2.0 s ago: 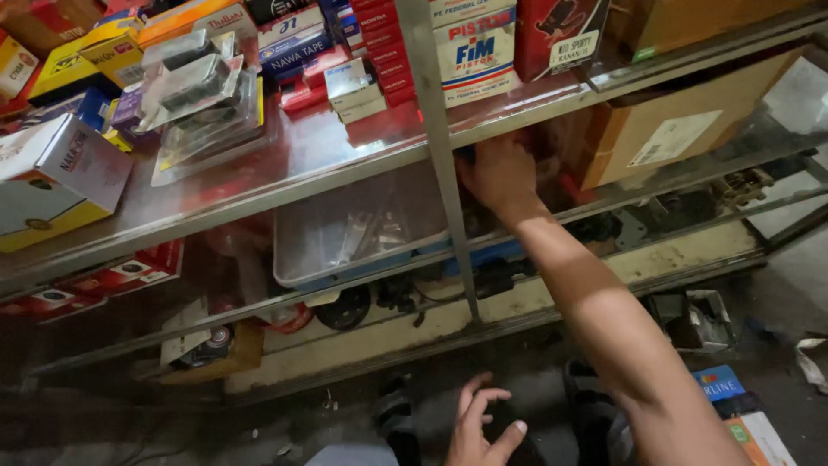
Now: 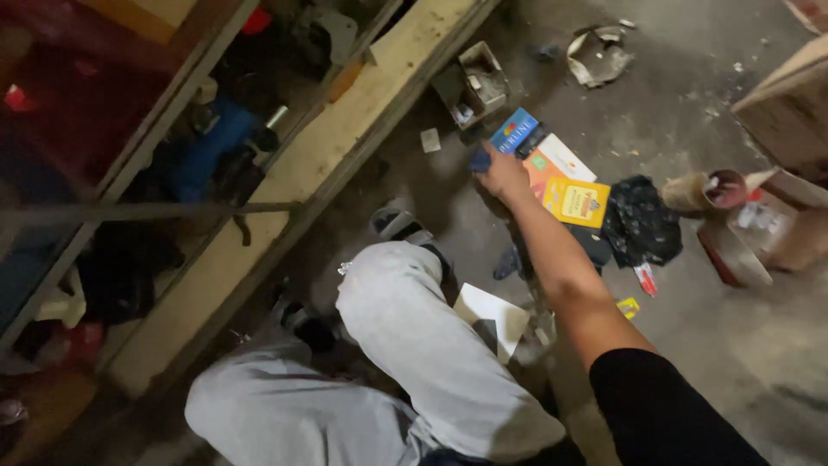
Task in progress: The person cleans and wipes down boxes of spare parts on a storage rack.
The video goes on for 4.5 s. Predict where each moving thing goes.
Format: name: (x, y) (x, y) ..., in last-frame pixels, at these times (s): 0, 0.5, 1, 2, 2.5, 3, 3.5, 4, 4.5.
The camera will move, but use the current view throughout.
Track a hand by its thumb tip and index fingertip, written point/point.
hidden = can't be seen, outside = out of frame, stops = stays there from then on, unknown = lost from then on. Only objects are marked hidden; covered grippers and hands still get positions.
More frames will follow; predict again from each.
open black Bosch cardboard box: hidden hidden hidden (195, 309) (109, 300) (164, 303) (168, 328) (192, 344) (163, 329)
blue wiping cloth: (480, 160) (451, 139) (452, 151) (269, 267) (246, 221) (187, 285) (205, 281) (194, 297) (145, 366)
right hand: (476, 178)/(481, 142) (448, 156)/(453, 123) (453, 166)/(461, 143) (267, 308)/(250, 269) (219, 212)/(219, 172) (166, 314)/(155, 219) (177, 305)/(158, 213) (179, 327)/(152, 255) (175, 410)/(98, 379)

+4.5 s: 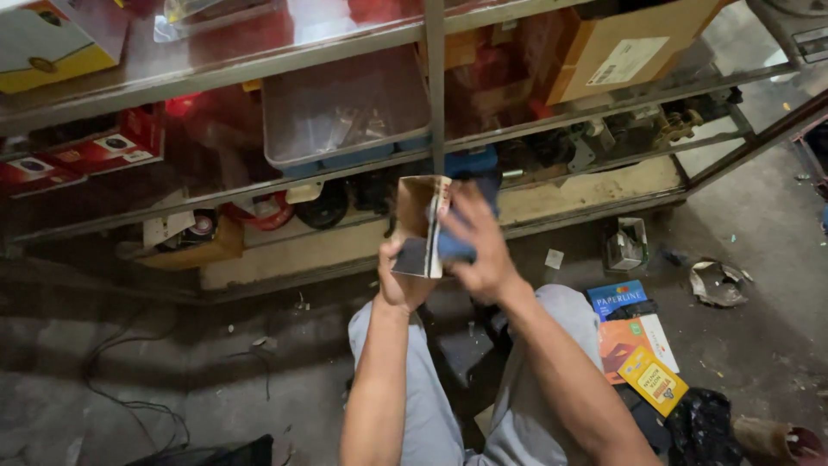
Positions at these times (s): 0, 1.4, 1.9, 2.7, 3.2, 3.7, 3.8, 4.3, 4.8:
open black Bosch cardboard box: (424, 228) (428, 238) (405, 219) (404, 222) (403, 224) (396, 226) (402, 226) (449, 236) (444, 244)
blue wiping cloth: (461, 230) (475, 204) (434, 228) (430, 250) (458, 227) (444, 226) (437, 228) (487, 188) (486, 190)
left hand: (390, 239)/(427, 233) (393, 245)/(432, 239) (378, 237)/(415, 219) (370, 240)/(408, 217) (378, 251)/(408, 224) (383, 256)/(413, 233) (392, 252)/(424, 231) (417, 250)/(452, 241) (404, 245)/(447, 234)
right hand: (442, 269)/(433, 220) (459, 221)/(470, 175) (425, 247)/(429, 209) (422, 263)/(422, 219) (438, 242)/(440, 208) (439, 232)/(431, 218) (432, 249)/(424, 210) (463, 207)/(459, 171) (483, 189)/(474, 180)

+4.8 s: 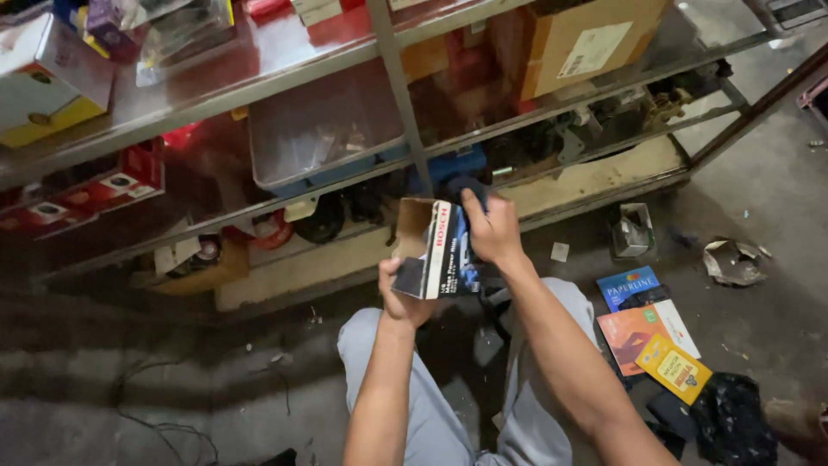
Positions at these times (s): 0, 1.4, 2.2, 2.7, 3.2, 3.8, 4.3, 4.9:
open black Bosch cardboard box: (435, 249) (397, 227) (386, 225) (377, 224) (393, 226) (389, 224) (418, 242) (445, 266)
blue wiping cloth: (468, 192) (437, 238) (444, 240) (432, 239) (445, 225) (433, 228) (446, 226) (477, 204)
left hand: (396, 253)/(437, 239) (406, 247)/(357, 230) (400, 241)/(335, 217) (402, 236)/(328, 227) (421, 237)/(342, 225) (407, 234)/(339, 225) (413, 241)/(378, 214) (439, 266)/(406, 225)
right hand: (464, 191)/(457, 183) (426, 257)/(419, 238) (455, 260)/(429, 233) (433, 261)/(421, 241) (440, 249)/(429, 236) (434, 261)/(416, 245) (439, 245)/(432, 231) (466, 211)/(466, 198)

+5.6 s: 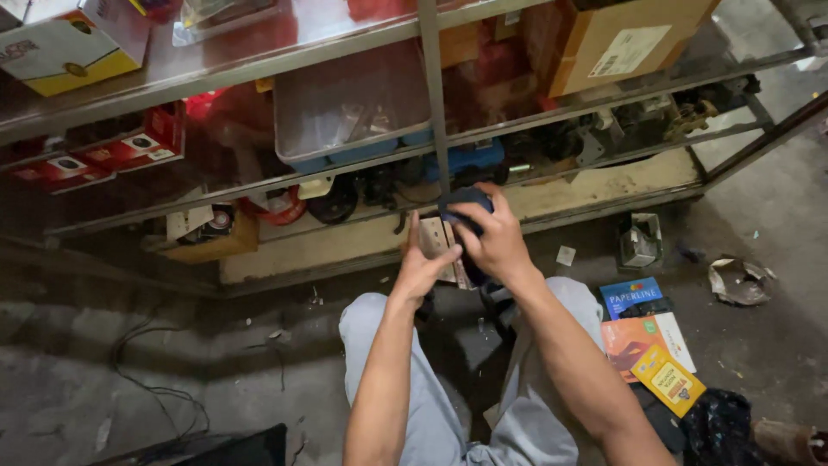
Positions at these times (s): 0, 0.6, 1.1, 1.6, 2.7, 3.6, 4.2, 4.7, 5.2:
open black Bosch cardboard box: (449, 251) (463, 263) (471, 266) (442, 226) (429, 242) (441, 249) (420, 240) (434, 200) (420, 197)
blue wiping cloth: (464, 207) (462, 223) (468, 234) (463, 239) (457, 229) (478, 200) (467, 216) (486, 208) (474, 218)
left hand: (457, 251)/(416, 212) (443, 235)/(460, 230) (460, 249)/(434, 218) (428, 225)/(398, 213) (410, 223)/(446, 211) (416, 233)/(443, 216) (374, 231)/(395, 196) (365, 250)/(370, 208) (418, 225)/(384, 211)
right hand: (457, 223)/(456, 206) (457, 248)/(450, 229) (473, 254)/(469, 236) (484, 279)/(456, 255) (453, 247)/(458, 207) (465, 211)/(469, 188) (452, 222)/(463, 195) (462, 215)/(475, 186) (463, 220)/(503, 186)

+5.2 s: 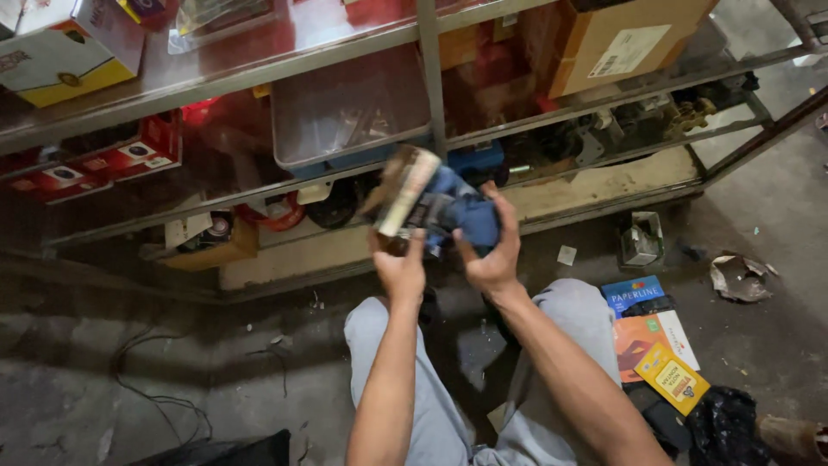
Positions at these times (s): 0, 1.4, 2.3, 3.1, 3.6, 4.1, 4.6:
open black Bosch cardboard box: (419, 201) (435, 238) (466, 264) (429, 229) (442, 245) (446, 247) (422, 232)
blue wiping cloth: (474, 221) (490, 222) (518, 218) (472, 246) (484, 220) (498, 216) (479, 211)
left hand: (418, 229)/(383, 215) (402, 228)/(408, 216) (433, 240)/(446, 242) (392, 231)/(406, 216) (415, 237)/(416, 221) (425, 246)/(425, 232) (398, 241)/(389, 225)
right hand: (462, 223)/(502, 188) (479, 232)/(493, 191) (505, 237)/(511, 200) (470, 261)/(464, 241) (479, 236)/(480, 208) (491, 217)/(497, 196) (475, 231)/(478, 208)

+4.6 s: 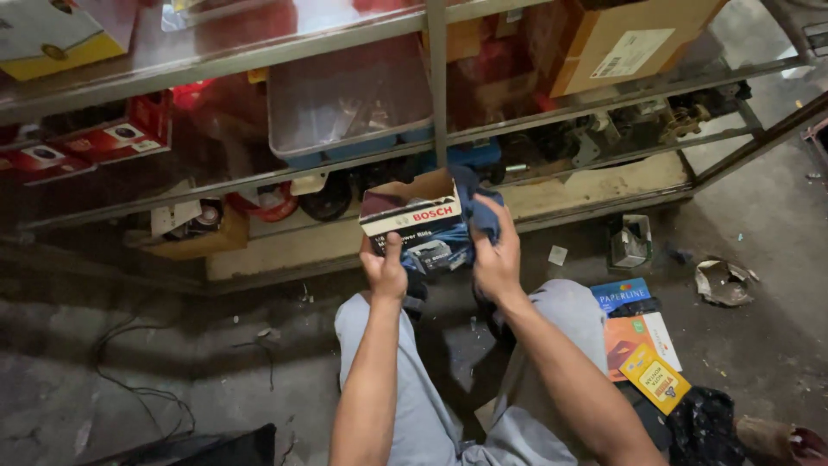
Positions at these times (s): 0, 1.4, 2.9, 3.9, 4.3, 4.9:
open black Bosch cardboard box: (418, 225) (409, 230) (387, 226) (434, 254) (427, 234) (426, 242)
blue wiping cloth: (477, 206) (483, 211) (428, 253) (467, 223) (467, 231) (480, 216)
left hand: (394, 234)/(385, 217) (357, 234)/(383, 212) (382, 240)/(403, 219) (427, 266)/(441, 236) (422, 253)/(441, 224) (403, 263)/(430, 234)
right hand: (473, 226)/(476, 202) (474, 216)/(483, 199) (431, 272)/(425, 239) (468, 243)/(472, 203) (464, 260)/(459, 216) (464, 247)/(482, 199)

